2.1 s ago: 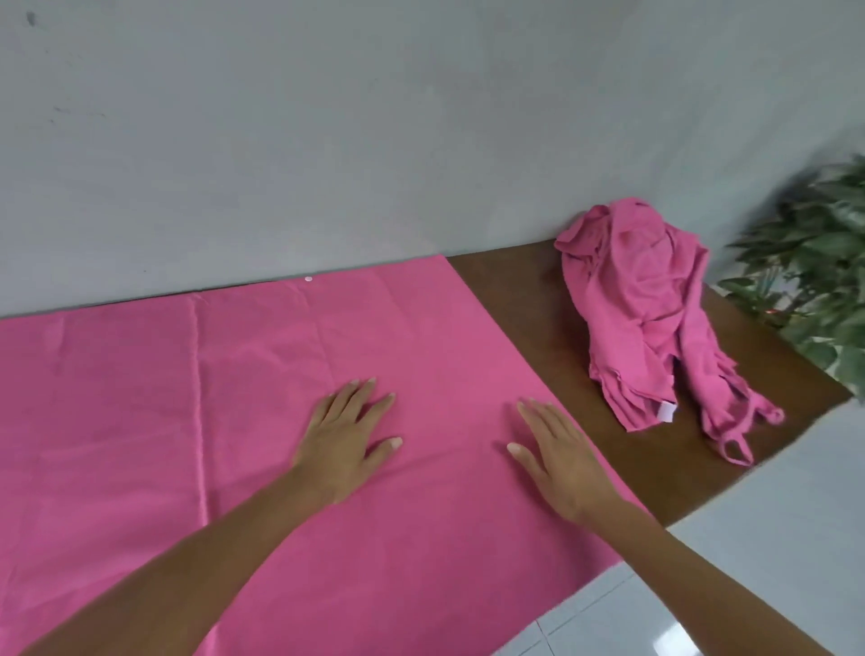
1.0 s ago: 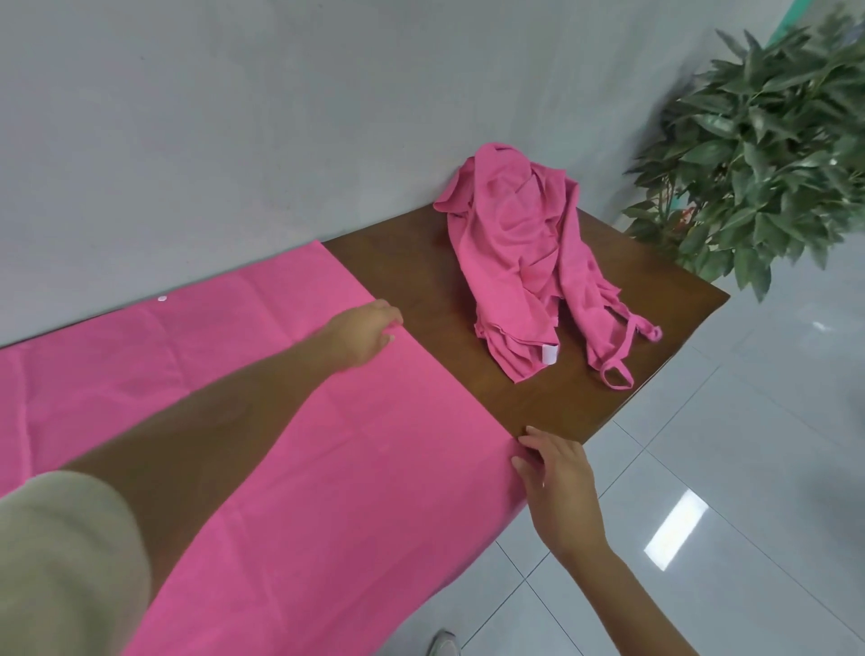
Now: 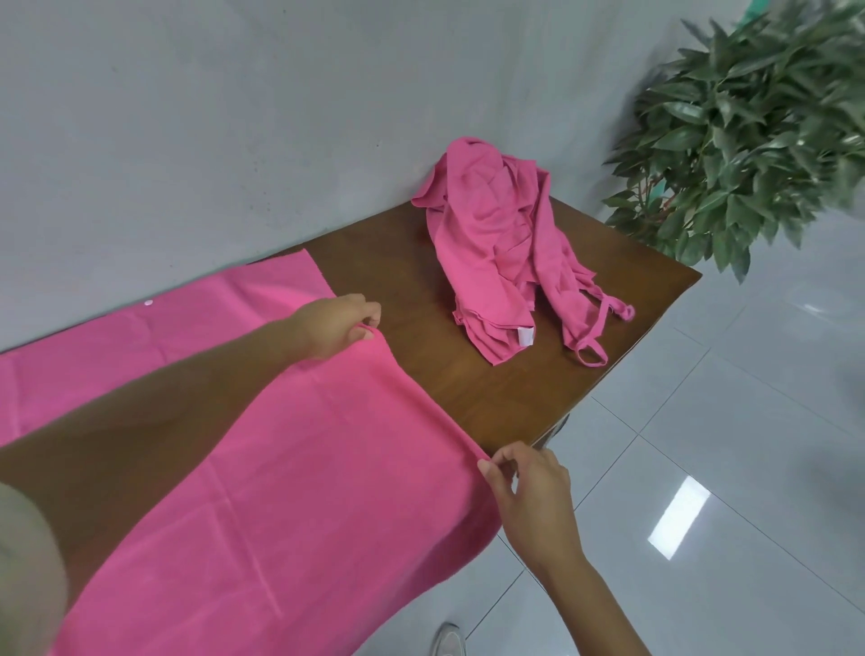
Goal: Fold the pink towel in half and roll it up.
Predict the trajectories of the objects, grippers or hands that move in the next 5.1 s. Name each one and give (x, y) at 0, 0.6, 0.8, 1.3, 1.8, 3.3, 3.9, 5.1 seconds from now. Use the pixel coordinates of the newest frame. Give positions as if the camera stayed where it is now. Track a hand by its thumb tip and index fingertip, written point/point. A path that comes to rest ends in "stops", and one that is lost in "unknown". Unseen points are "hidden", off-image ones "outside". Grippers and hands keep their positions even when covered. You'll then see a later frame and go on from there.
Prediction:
pink towel with hanging loop and white snaps: (230, 487) (64, 580) (31, 604) outside outside hidden hidden outside
left hand: (365, 332)/(365, 332) (260, 415)/(231, 408) (208, 434)/(172, 432) outside outside unknown
right hand: (481, 456)/(489, 469) (399, 605)/(395, 625) outside outside outside unknown

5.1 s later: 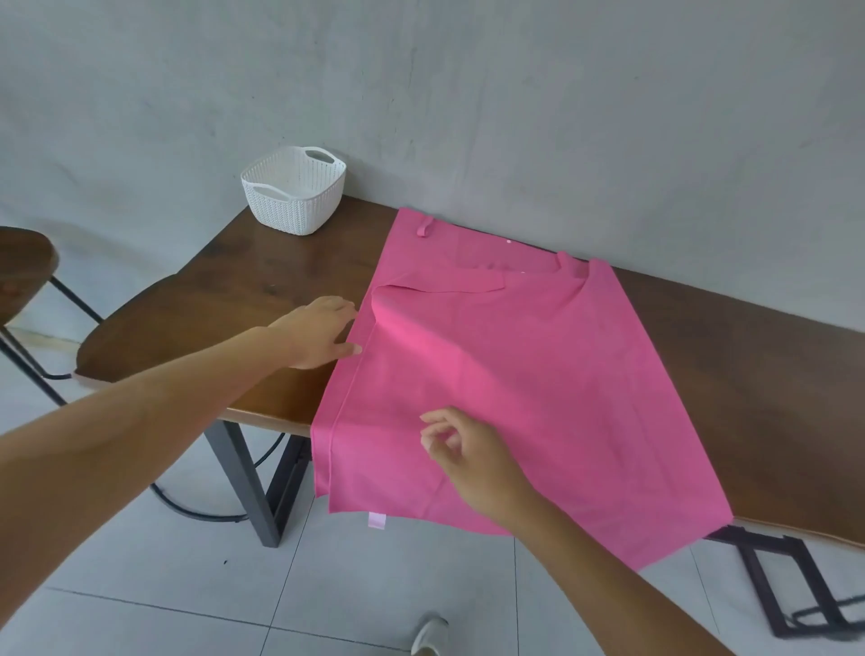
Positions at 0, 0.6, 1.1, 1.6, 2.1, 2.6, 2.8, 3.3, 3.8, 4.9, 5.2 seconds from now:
pink towel with hanging loop and white snaps: (507, 385) (507, 385) (514, 370) (502, 329) (470, 317) (459, 310) (461, 304) (465, 290) (469, 287) (480, 336) (477, 350)
left hand: (358, 347)/(359, 311) (458, 308)/(455, 294) (494, 307)/(489, 287) (462, 250)/(453, 245) (406, 238)/(391, 234) (393, 231)/(387, 234) (393, 219)/(388, 223) (401, 209)/(397, 210) (400, 195)/(394, 196) (397, 235)/(391, 236) (399, 237)/(393, 238)
right hand: (427, 438)/(419, 422) (535, 346)/(530, 334) (556, 319)/(551, 310) (513, 263)/(511, 252) (442, 224)/(438, 219) (427, 232)/(415, 230) (426, 212)/(421, 214) (440, 209)/(432, 201) (508, 247)/(505, 236) (529, 282)/(528, 290) (544, 270)/(541, 262)

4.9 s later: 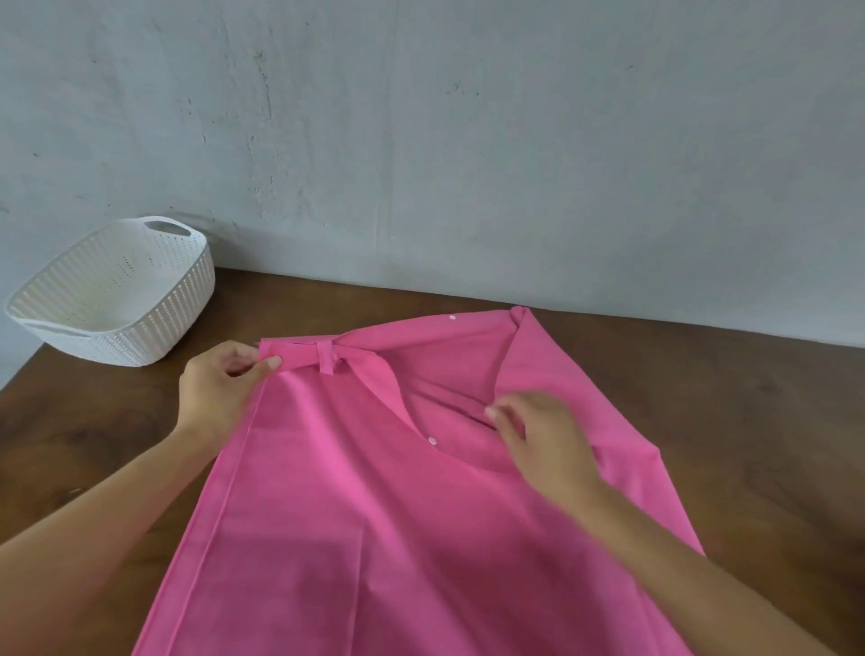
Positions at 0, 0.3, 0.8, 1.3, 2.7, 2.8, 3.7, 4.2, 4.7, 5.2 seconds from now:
pink towel with hanging loop and white snaps: (426, 521) (428, 521) (431, 520) (453, 535) outside outside outside outside outside outside
left hand: (282, 360)/(272, 364) (283, 366)/(275, 369) (285, 358)/(273, 361) (278, 348)/(268, 356) (128, 495)/(117, 510) (126, 502)/(114, 515) outside outside outside outside
right hand: (494, 411)/(496, 419) (519, 347)/(513, 333) (534, 338)/(537, 341) (623, 369)/(596, 368) (703, 605)/(690, 595) (708, 631)/(693, 617) outside outside outside outside

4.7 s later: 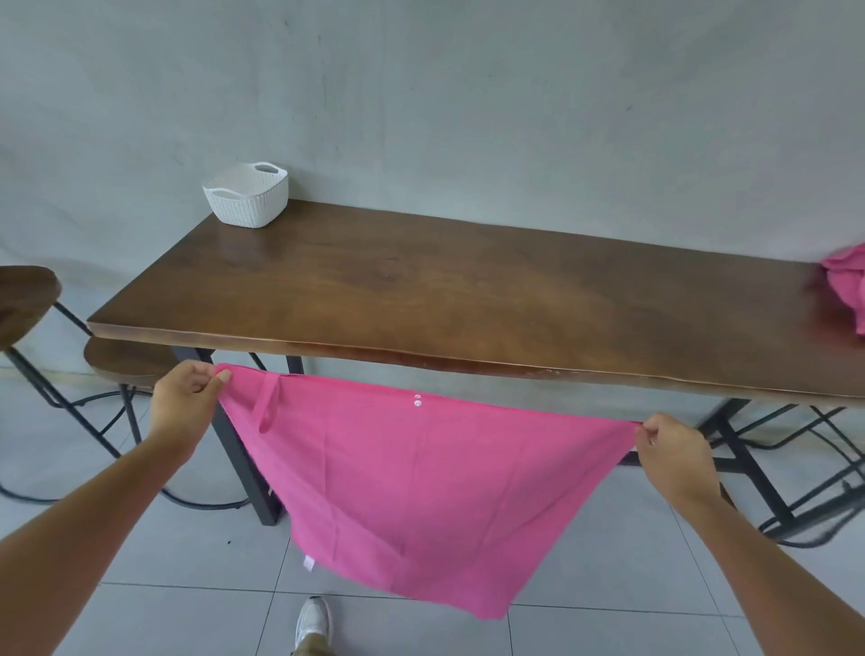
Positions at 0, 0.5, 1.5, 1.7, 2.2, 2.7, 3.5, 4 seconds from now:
pink towel with hanging loop and white snaps: (412, 487) (413, 501) (420, 398) (419, 385) (424, 373) (440, 367) (447, 322) (449, 305)
left hand: (229, 373)/(223, 379) (238, 364)/(238, 356) (272, 301)/(275, 308) (274, 295)/(278, 305) (299, 274)/(301, 279) (322, 251)/(324, 255) (348, 220)/(348, 223) (359, 208)/(358, 211)
right hand: (649, 432)/(652, 449) (650, 424)/(647, 433) (604, 345)/(599, 353) (591, 338)/(590, 347) (581, 314)/(578, 316) (577, 290)/(576, 288) (566, 249)/(567, 249) (562, 236)/(567, 236)

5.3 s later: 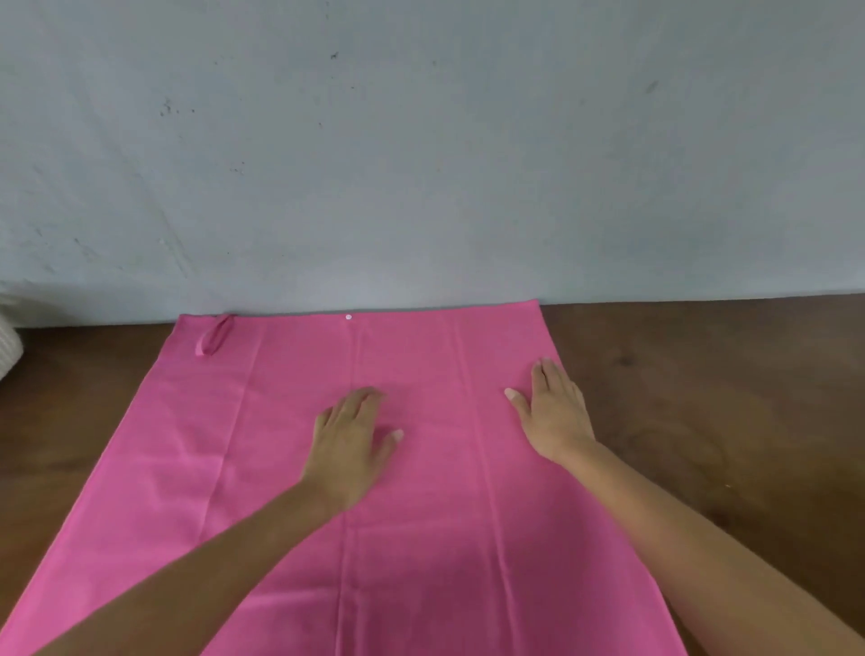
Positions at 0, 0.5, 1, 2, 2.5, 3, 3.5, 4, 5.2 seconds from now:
pink towel with hanging loop and white snaps: (365, 500) (365, 500) (365, 500) (365, 500) (404, 547) (412, 559) (376, 567) (244, 619) outside
left hand: (395, 430)/(382, 402) (431, 465)/(420, 416) (429, 464)/(417, 418) (506, 485)/(512, 462) (591, 469)/(612, 470) (583, 474)/(601, 487) (562, 469)/(545, 463) (402, 467)/(393, 451) outside
right hand: (511, 387)/(541, 362) (561, 509)/(592, 455) outside outside outside outside outside outside outside

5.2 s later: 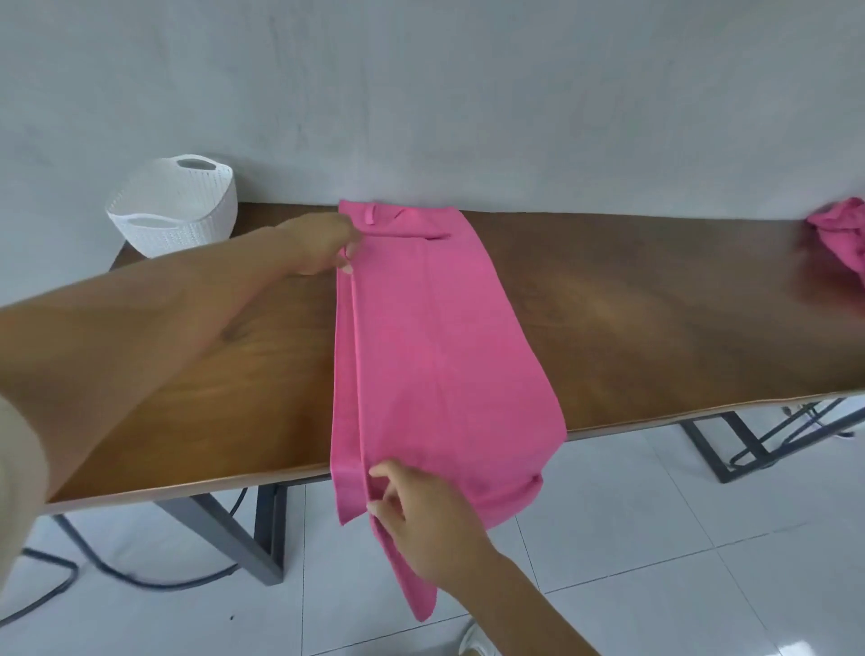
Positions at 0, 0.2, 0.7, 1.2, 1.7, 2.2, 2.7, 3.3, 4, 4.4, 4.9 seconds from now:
pink towel with hanging loop and white snaps: (439, 358) (435, 352) (435, 356) (435, 356) (432, 353) (422, 354) (422, 351) (422, 351) (422, 351) (418, 332) (419, 305)
left hand: (344, 271)/(344, 261) (349, 294)/(343, 287) (454, 390)/(447, 368) (471, 389)/(460, 377) (467, 388)/(458, 374) (466, 387)/(456, 374) (467, 387)/(455, 375) (459, 385)/(456, 375) (439, 267)/(429, 252) (446, 259)/(430, 261) (402, 221)/(393, 234)
right hand: (368, 493)/(369, 476) (391, 500)/(389, 478) (510, 511)/(504, 507) (549, 482)/(543, 460) (538, 492)/(543, 503) (530, 496)/(527, 476) (562, 467)/(555, 464) (549, 374)/(540, 363) (493, 314)/(489, 300) (504, 290)/(498, 279) (454, 209)/(450, 205)

